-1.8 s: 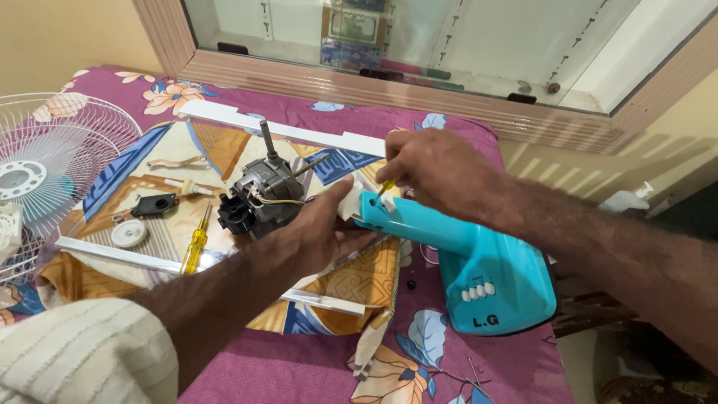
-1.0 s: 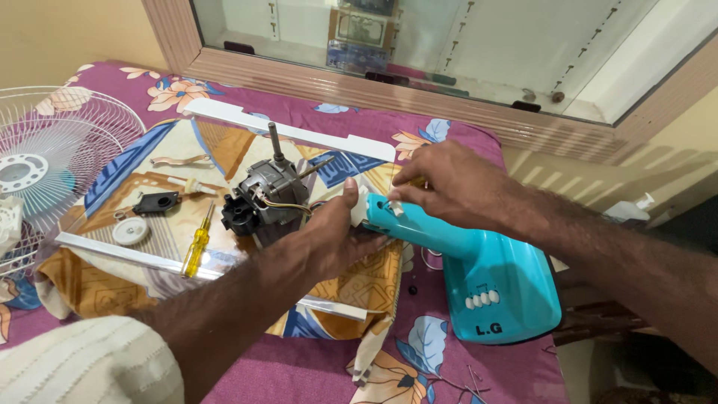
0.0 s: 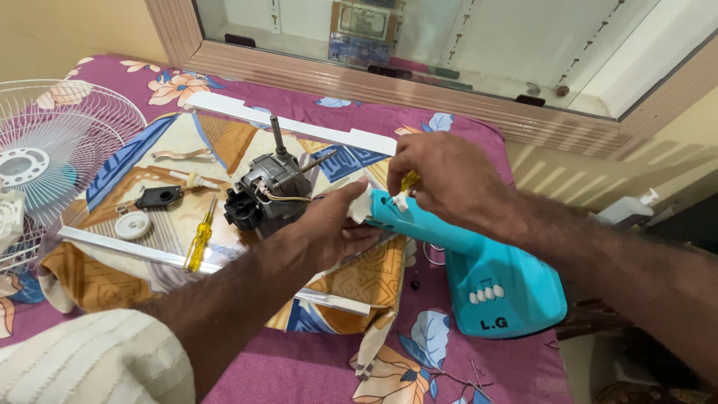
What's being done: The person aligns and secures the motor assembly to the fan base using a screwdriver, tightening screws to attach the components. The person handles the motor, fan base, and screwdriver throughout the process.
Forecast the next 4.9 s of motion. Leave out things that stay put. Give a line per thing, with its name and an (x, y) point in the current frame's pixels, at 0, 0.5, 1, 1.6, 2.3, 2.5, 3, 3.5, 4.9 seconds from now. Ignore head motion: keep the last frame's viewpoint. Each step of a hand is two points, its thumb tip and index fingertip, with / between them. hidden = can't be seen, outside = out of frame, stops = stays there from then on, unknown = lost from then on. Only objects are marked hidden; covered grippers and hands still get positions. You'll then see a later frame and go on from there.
turquoise fan base with neck: (485, 258) (484, 259) (479, 273) (469, 280) (473, 270) (473, 272) (472, 259) stops
small yellow screwdriver: (407, 182) (436, 184) (439, 211) (425, 217) (424, 220) (417, 223) (425, 177) (416, 182) (393, 186)
left hand: (363, 182)/(372, 200) (363, 181)/(379, 198) (359, 163)/(376, 177) (353, 171)/(372, 180) (363, 190)/(368, 195) (359, 196)/(363, 201) stops
right hand: (411, 194)/(397, 190) (421, 227)/(426, 191) (416, 247)/(424, 209) (407, 254)/(414, 209) (416, 253)/(407, 212) (415, 261)/(399, 196) (413, 191)/(419, 178) (407, 188)/(402, 178) (394, 183)/(417, 186)

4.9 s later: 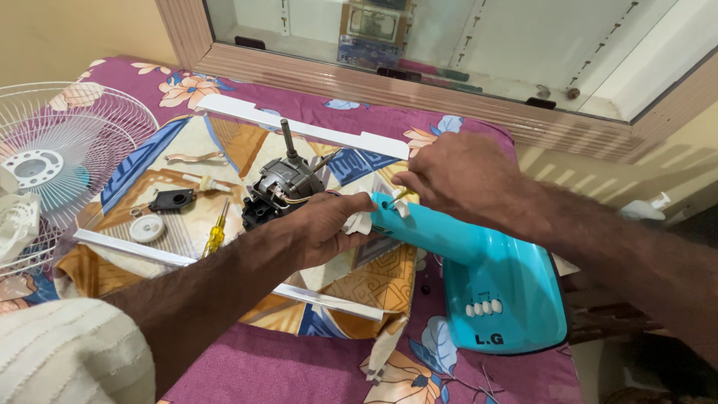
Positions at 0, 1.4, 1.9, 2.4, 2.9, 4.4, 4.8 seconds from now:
small yellow screwdriver: (405, 191) (402, 192) (402, 191) (404, 181) (407, 188) (437, 177) (423, 194)
right hand: (406, 188)/(429, 190) (396, 193)/(435, 191) (403, 192)/(427, 190) (407, 190)/(404, 180) (400, 195)/(441, 192) (420, 242)/(430, 193) (419, 247)/(424, 205)

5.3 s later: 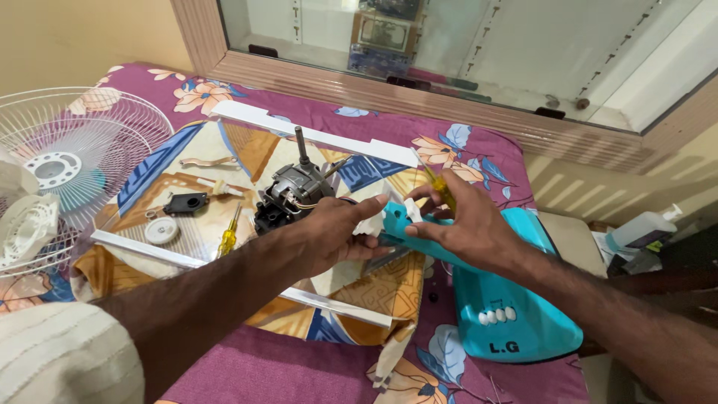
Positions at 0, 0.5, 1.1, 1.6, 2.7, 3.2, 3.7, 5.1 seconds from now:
small yellow screwdriver: (438, 183) (431, 192) (429, 194) (428, 187) (428, 170) (428, 172) (429, 178) (441, 200)
left hand: (383, 198)/(380, 224) (385, 199)/(379, 223) (381, 195)/(375, 221) (385, 207)/(373, 231) (384, 216)/(379, 230) (356, 206)/(359, 211) (343, 190)/(350, 208) (398, 208)/(395, 227)
right hand: (413, 234)/(423, 199) (415, 255)/(410, 193) (417, 250)/(410, 197) (414, 243)/(421, 205) (409, 197)/(425, 198) (408, 210)/(427, 193) (409, 215)/(429, 196) (428, 258)/(449, 211)

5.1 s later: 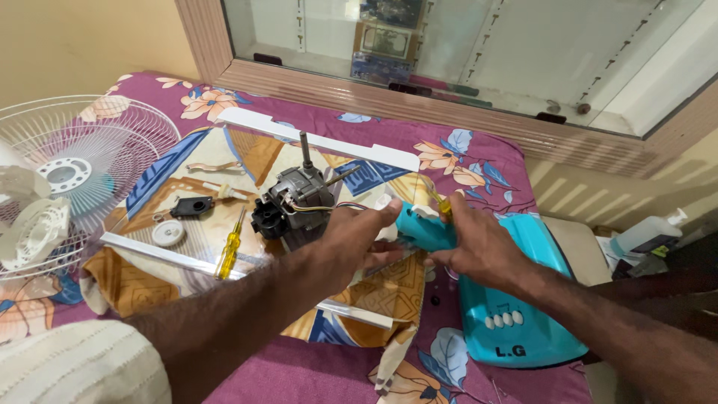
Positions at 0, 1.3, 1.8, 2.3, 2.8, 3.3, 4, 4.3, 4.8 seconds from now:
turquoise fan base with neck: (503, 294) (501, 293) (499, 291) (500, 292) (497, 292) (498, 281) (497, 280) (524, 276) (593, 225)
small yellow screwdriver: (442, 204) (447, 174) (421, 178) (433, 172) (445, 203) (432, 206) (438, 198) (423, 198) (437, 179)
left hand: (399, 211)/(397, 231) (396, 225)/(392, 224) (384, 245)/(368, 231) (384, 255)/(368, 236) (386, 255)/(368, 236) (380, 265)/(377, 240) (371, 245)/(373, 237) (374, 229)/(373, 224) (373, 220)/(372, 226)
right hand: (429, 262)/(450, 215) (427, 201)/(430, 211) (399, 222)/(422, 187) (402, 205)/(432, 194) (409, 261)/(427, 219) (440, 267)/(429, 204) (437, 261)/(443, 211) (442, 245)/(437, 202) (490, 228)/(477, 192)

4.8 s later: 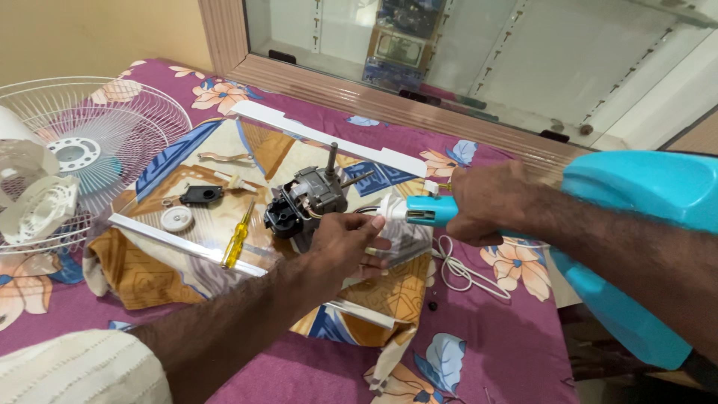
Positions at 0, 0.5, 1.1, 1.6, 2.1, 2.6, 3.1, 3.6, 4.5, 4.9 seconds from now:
turquoise fan base with neck: (595, 241) (616, 226) (536, 245) (500, 274) (495, 283) (492, 287) (501, 239) (496, 248) (492, 284) (490, 283)
small yellow screwdriver: (445, 186) (449, 186) (436, 184) (434, 189) (440, 193) (438, 195) (458, 164) (457, 168) (442, 195) (435, 200)
grey metal fan motor: (309, 201) (309, 201) (309, 201) (309, 201) (309, 201) (312, 193) (316, 188) (315, 191) stops
left hand: (379, 222)/(377, 228) (382, 219)/(388, 232) (368, 240)/(373, 233) (377, 242)/(375, 233) (374, 244)/(372, 232) (339, 223)/(304, 199) (325, 223)/(302, 173) (318, 222)/(300, 166) (298, 215)/(297, 169) (298, 217)/(291, 170)
right hand: (495, 238)/(483, 202) (510, 234)/(494, 215) (457, 232)/(456, 189) (442, 249)/(451, 196) (440, 257)/(457, 205) (441, 257)/(455, 205) (451, 209)/(475, 178) (448, 220)/(470, 181) (441, 258)/(455, 203) (437, 258)/(449, 207)

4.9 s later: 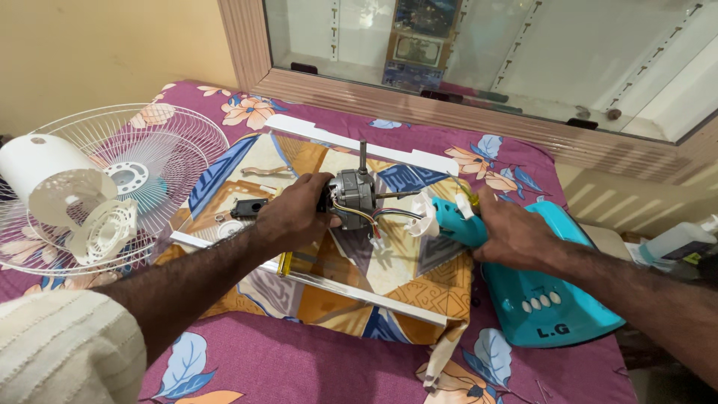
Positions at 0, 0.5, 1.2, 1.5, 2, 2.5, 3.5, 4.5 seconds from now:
turquoise fan base with neck: (534, 276) (534, 276) (539, 282) (540, 281) (539, 281) (539, 272) (535, 282) (575, 257)
small yellow screwdriver: (471, 198) (474, 196) (485, 197) (485, 197) (479, 198) (469, 198) (472, 205) (471, 219)
left hand: (340, 223)/(329, 178) (332, 231)/(322, 188) (396, 235)/(379, 213) (432, 249)/(417, 228) (429, 243)/(416, 245) (432, 249)/(407, 240) (424, 215)/(407, 231) (418, 228)/(404, 236)
right hand: (477, 254)/(486, 203) (479, 255)/(486, 208) (483, 254)/(496, 209) (483, 254)/(494, 206) (479, 257)/(490, 210) (479, 258)/(479, 206) (476, 256)/(486, 215) (480, 268)/(474, 213)

